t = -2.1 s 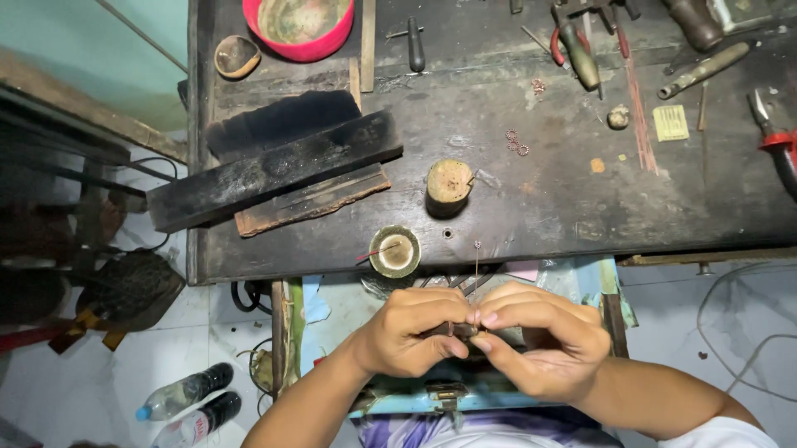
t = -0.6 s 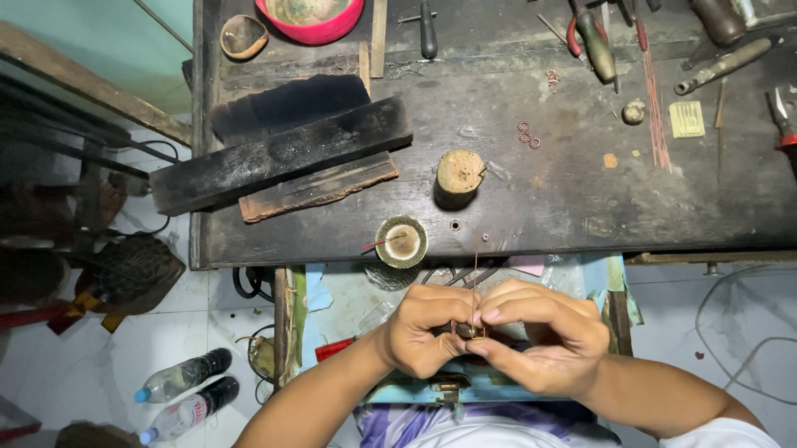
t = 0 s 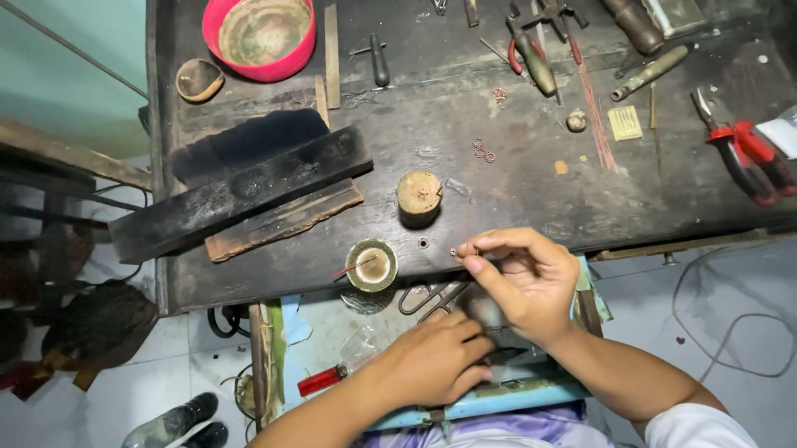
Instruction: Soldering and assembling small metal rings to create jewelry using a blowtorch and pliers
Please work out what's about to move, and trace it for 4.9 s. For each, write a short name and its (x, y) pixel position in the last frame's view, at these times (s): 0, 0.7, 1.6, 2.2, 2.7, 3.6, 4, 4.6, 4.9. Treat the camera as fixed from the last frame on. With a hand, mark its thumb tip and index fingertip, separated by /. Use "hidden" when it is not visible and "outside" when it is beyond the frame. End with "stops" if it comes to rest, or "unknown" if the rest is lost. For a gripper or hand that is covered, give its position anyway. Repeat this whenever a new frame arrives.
small red-handled pliers: (496, 357) (478, 363) stops
dark steel shears: (443, 296) (464, 310) (477, 284) (479, 283) (478, 286) (446, 340) (450, 324) (438, 337) (438, 337)
small copper jewelry frame: (466, 251) (513, 225) (520, 226) (520, 225) (527, 224) (479, 237) (456, 276) (462, 252) (427, 286)
left hand: (493, 376)/(483, 356) (441, 334)/(427, 325) (450, 331)/(442, 330) (450, 326)/(438, 329) (462, 326)/(453, 334) (418, 363)/(401, 351) (432, 356)/(413, 338) (408, 289)/(417, 274) (414, 290)/(424, 286)
right hand: (469, 260)/(479, 247) (522, 228)/(531, 218) (528, 232)/(538, 221) (525, 230)/(534, 221) (533, 227)/(540, 224) (484, 240)/(495, 215) (467, 280)/(484, 253) (460, 256)/(472, 247) (433, 284)/(436, 282)

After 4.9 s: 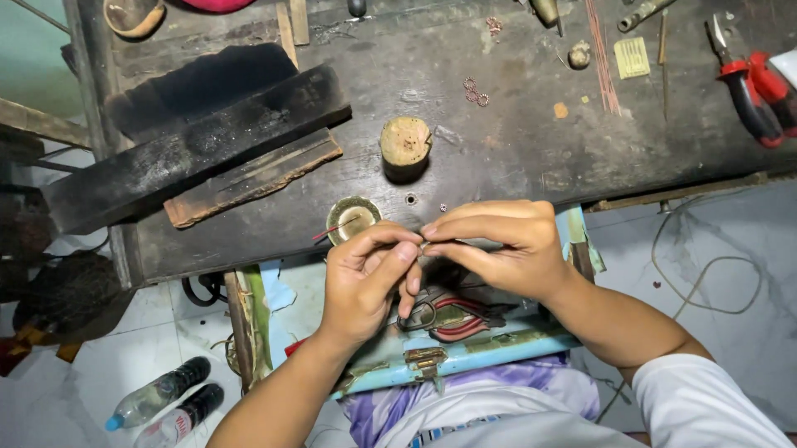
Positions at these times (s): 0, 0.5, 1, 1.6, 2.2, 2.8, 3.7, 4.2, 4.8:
small copper jewelry frame: (422, 245) (407, 243) (384, 230) (387, 232) (404, 237) (393, 240) (383, 233) (411, 250) (415, 260)
thin copper wire: hidden hidden hidden (543, 247) (462, 154) stops
tiny beaded copper ring: (443, 207) (443, 207) (443, 207) (443, 207) hidden hidden (442, 207) (422, 248) (423, 256)
left hand: (408, 250)/(418, 245) (395, 245)/(403, 241) (373, 231)/(381, 228) (382, 234)/(384, 235) (396, 243)/(397, 248) (386, 245)/(395, 246) (378, 234)/(385, 241) (404, 253)/(405, 262) (412, 259)/(412, 265)
right hand: (429, 243)/(433, 241) (468, 254)/(464, 257) (500, 254)/(494, 244) (558, 251)/(556, 245) (410, 255)/(409, 218) (405, 263)/(415, 208) (453, 215)/(441, 198) (424, 256)/(427, 239) (424, 261)/(430, 247)

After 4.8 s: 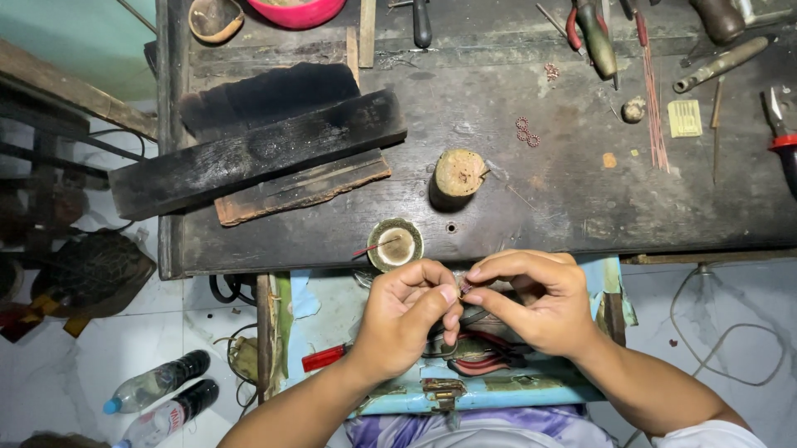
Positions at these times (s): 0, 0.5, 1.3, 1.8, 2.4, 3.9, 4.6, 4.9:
small copper jewelry frame: (457, 291) (459, 292) (467, 310) (467, 311) (470, 308) (478, 316) stops
tiny beaded copper ring: (464, 287) (464, 290) (471, 308) (471, 311) (475, 301) (478, 316) stops
left hand: (454, 290)/(453, 296) (454, 290)/(453, 299) (460, 309)/(460, 314) (460, 309)/(456, 316) (464, 310)/(463, 314) (472, 321)/(466, 307) stops
right hand: (467, 293)/(475, 280) (469, 292)/(471, 288) (481, 299)/(482, 310) (482, 304)/(483, 312) (477, 297)/(481, 286) (484, 309)/(484, 308) stops

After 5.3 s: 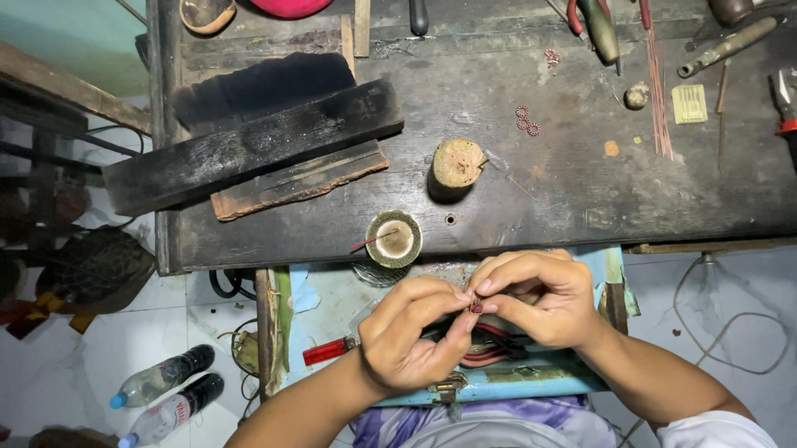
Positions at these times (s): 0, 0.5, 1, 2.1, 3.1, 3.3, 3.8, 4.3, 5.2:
small copper jewelry frame: (476, 305) (472, 280) (476, 233) (438, 237) (432, 237) (430, 241) stops
tiny beaded copper ring: (477, 305) (473, 280) (477, 233) (439, 237) (433, 237) (431, 241) stops
thin red-handled applicator: (374, 239) (374, 239) (373, 238) (377, 233) (380, 238) (390, 243) stops
left hand: (468, 314)/(461, 299) (369, 246)/(361, 225) (359, 249)/(354, 238) (356, 240)/(359, 243) (357, 242)/(361, 246) (366, 245)/(369, 250) (372, 248)/(376, 250) stops
right hand: (480, 304)/(485, 291) (479, 279)/(480, 274) (480, 242)/(479, 225) (443, 236)/(446, 231) (435, 237)/(439, 233) (434, 241)/(438, 239) stops

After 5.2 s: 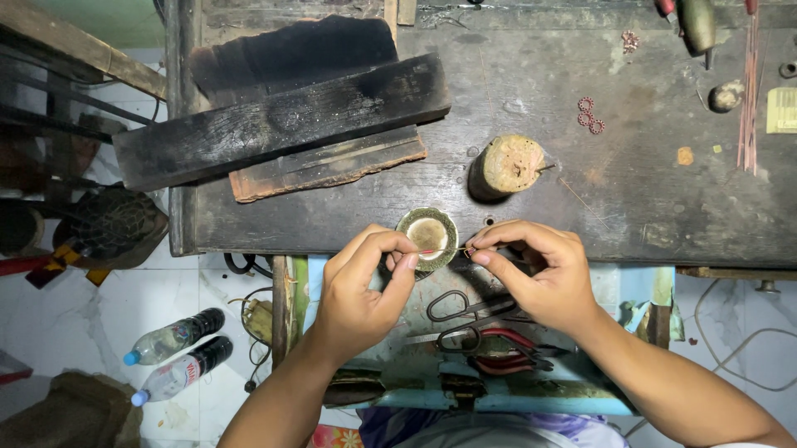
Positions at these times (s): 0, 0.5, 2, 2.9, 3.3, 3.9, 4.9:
small copper jewelry frame: (468, 251) (470, 250) (471, 242) (481, 240) (480, 240) (476, 246) (473, 252)
tiny beaded copper ring: (470, 251) (472, 250) (472, 242) (482, 240) (482, 240) (477, 246) (475, 252)
thin red-handled applicator: (435, 251) (437, 251) (415, 235) (416, 236) (416, 236) (422, 247) (440, 252)
left hand: (411, 253)/(414, 252) (412, 252)/(414, 253) (390, 241)/(391, 246) (393, 243)/(395, 247) (393, 243)/(395, 247) (399, 248)/(405, 252) (413, 254)/(416, 253)
right hand: (473, 252)/(479, 251) (470, 253)/(478, 250) (474, 250)/(480, 246) (487, 245)/(491, 237) (487, 244)/(490, 240) (482, 248)/(488, 242) (475, 256)/(484, 251)

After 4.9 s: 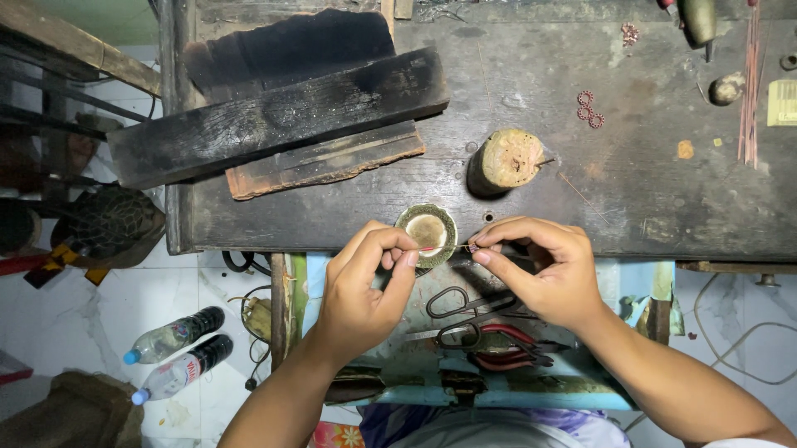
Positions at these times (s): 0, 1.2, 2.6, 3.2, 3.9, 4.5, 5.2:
small copper jewelry frame: (472, 248) (471, 246) (472, 247) (472, 246) (472, 246) (476, 265) (483, 295)
tiny beaded copper ring: (473, 248) (472, 246) (473, 247) (473, 246) (473, 246) (477, 265) (484, 295)
thin red-handled applicator: (438, 248) (439, 249) (437, 248) (440, 252) (439, 252) (412, 237) (412, 237)
left hand: (411, 250)/(414, 250) (412, 251)/(415, 250) (409, 249)/(411, 250) (412, 253)/(416, 256) (411, 253)/(415, 255) (418, 263)/(415, 251) (475, 303)/(480, 291)
right hand: (473, 252)/(483, 247) (472, 251)/(481, 251) (472, 252)/(480, 246) (473, 251)/(483, 247) (473, 251)/(483, 247) (482, 271)/(497, 248) (498, 299)/(531, 282)

